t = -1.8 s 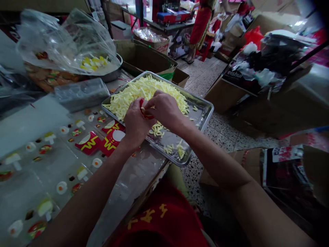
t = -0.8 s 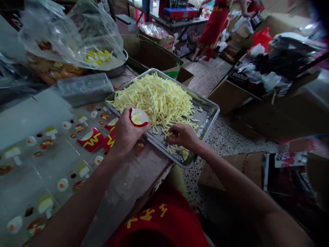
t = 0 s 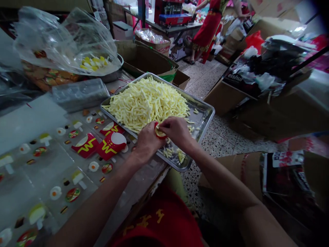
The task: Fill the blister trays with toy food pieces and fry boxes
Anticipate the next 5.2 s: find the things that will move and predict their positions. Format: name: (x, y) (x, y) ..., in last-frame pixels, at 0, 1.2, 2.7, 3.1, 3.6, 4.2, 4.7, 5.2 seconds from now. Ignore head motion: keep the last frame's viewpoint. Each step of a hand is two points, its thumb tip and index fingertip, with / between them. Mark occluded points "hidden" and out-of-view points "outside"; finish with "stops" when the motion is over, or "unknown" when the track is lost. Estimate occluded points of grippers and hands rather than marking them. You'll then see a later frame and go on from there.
red fry box with yellow W: (160, 131) (51, 167) (53, 165) stops
red fry box with yellow W: (113, 145) (113, 145) (128, 143) (143, 142) (140, 144) (156, 135) (162, 140) (159, 111)
left hand: (163, 138)/(159, 126) (58, 182)/(31, 161) (131, 147)/(125, 125) (148, 148)/(136, 128) (147, 148)/(137, 130) (160, 142)/(154, 123) (165, 146)/(161, 129) (163, 116)/(159, 101)
right hand: (161, 127)/(160, 128) (53, 161)/(51, 162) (130, 152)/(131, 153) (177, 129)/(175, 132) (176, 132)/(174, 133) (180, 134)/(179, 132) (174, 127)/(176, 128) (164, 113)/(163, 116)

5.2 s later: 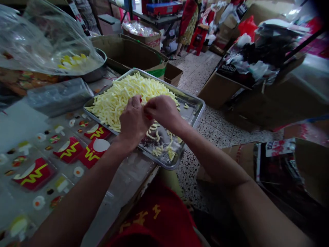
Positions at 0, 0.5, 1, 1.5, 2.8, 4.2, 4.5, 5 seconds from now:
red fry box with yellow W: (145, 110) (130, 116) (124, 122) (135, 133) hidden (142, 138) (151, 137) (96, 163)
left hand: (148, 115)/(142, 100) (137, 121)/(121, 99) (131, 127)/(111, 106) (138, 138)/(126, 117) (144, 130)/(144, 116) (143, 141)/(138, 120) (150, 142)/(147, 121) (123, 149)/(110, 129)
right hand: (147, 112)/(147, 114) (154, 118)/(157, 118) (149, 132)/(151, 131) (163, 134)/(163, 134) (145, 132)/(144, 137) (163, 137)/(163, 136) (156, 132)/(158, 133) (114, 152)/(115, 159)

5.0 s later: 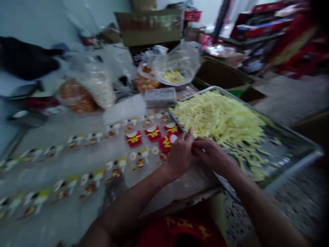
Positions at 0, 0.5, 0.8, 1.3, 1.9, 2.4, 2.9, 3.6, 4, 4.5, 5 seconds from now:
red fry box with yellow W: (165, 149) (121, 146) (123, 144) (122, 148) (112, 145) stops
red fry box with yellow W: (168, 143) (168, 143) (168, 143) (168, 143) (168, 143) (170, 134) (192, 143) (221, 153) (221, 154) (227, 159) (231, 154)
left hand: (194, 150)/(191, 129) (120, 152)/(103, 136) (113, 157)/(102, 138) (112, 155)/(109, 147) (140, 143)/(138, 134) (170, 141)/(175, 127) (193, 147)/(194, 128) (221, 160)/(226, 139) (216, 157)/(225, 143) (228, 167)/(240, 151) (229, 162)/(242, 140)
right hand: (191, 148)/(189, 154) (114, 153)/(112, 150) (115, 141)/(115, 141) (114, 146)/(114, 147) (175, 146)/(174, 149) (176, 138)/(176, 141) (199, 151)/(197, 153) (240, 157)/(239, 158) (236, 155)/(235, 157) (236, 163)/(230, 164) (255, 154)/(259, 156)

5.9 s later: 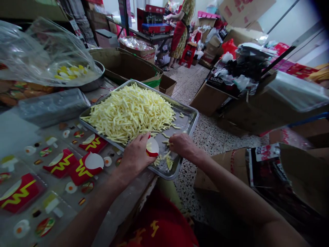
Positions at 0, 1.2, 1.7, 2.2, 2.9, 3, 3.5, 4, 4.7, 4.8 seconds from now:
red fry box with yellow W: (152, 148) (140, 147) (131, 142) (131, 145) (146, 148) (144, 151) (133, 152) (117, 173) outside outside
left hand: (153, 154)/(150, 133) (141, 152)/(141, 136) (139, 145)/(130, 127) (138, 149)/(129, 129) (151, 150)/(145, 132) (145, 151)/(140, 134) (141, 158)/(128, 135) (129, 175)/(117, 152) outside outside
right hand: (173, 145)/(171, 145) (143, 150)/(142, 147) (160, 131)/(159, 130) (168, 136)/(168, 135) (150, 147)/(148, 151) (145, 149)/(142, 152) (172, 151)/(168, 152) (122, 169)/(121, 175) outside outside

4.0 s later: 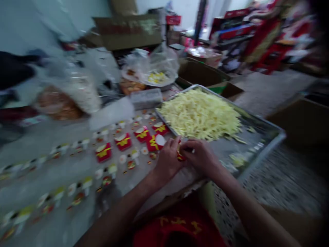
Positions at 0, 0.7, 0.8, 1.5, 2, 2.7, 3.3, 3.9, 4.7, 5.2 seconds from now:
red fry box with yellow W: (180, 152) (72, 165) (73, 168) (73, 161) hidden hidden hidden hidden hidden hidden
red fry box with yellow W: (156, 143) (156, 143) (156, 143) (151, 145) (168, 149) (174, 144) (176, 142) (184, 146) (193, 149) (214, 142)
left hand: (185, 159)/(181, 137) (71, 179)/(58, 164) (73, 180)/(64, 164) (86, 160)/(86, 149) (173, 152)/(169, 135) (189, 151)/(179, 128) (190, 149)/(180, 127) (197, 154)/(189, 130) (202, 157)/(197, 131) (217, 149)/(224, 135)
right hand: (183, 151)/(181, 155) (78, 161)/(77, 161) (79, 162)/(78, 163) (142, 142)/(146, 144) (178, 152)/(179, 151) (220, 142)/(215, 137) (228, 137)/(227, 138) (230, 141)/(227, 142) (215, 148)/(214, 145) (231, 136)/(226, 138)

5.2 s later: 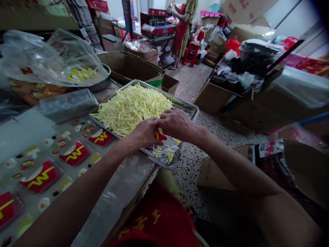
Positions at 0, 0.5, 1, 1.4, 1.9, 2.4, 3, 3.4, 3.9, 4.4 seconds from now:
red fry box with yellow W: (160, 134) (159, 118) (154, 124) (150, 129) (149, 131) (151, 135) (149, 130) (127, 117) (125, 129) (128, 135)
left hand: (160, 141)/(162, 126) (169, 125)/(162, 108) (162, 135)/(156, 114) (160, 140)/(152, 119) (158, 140)/(151, 120) (157, 144)/(151, 124) (149, 130)/(146, 122) (137, 124)/(129, 110) (136, 134)/(124, 119) (139, 141)/(128, 126)
right hand: (164, 127)/(162, 129) (157, 117)/(157, 119) (182, 126)/(178, 124) (179, 125)/(178, 126) (177, 126)/(175, 126) (170, 133)/(168, 134) (149, 130)/(147, 133) (127, 123)/(129, 127) (158, 136)/(155, 132) (173, 124)/(173, 122)

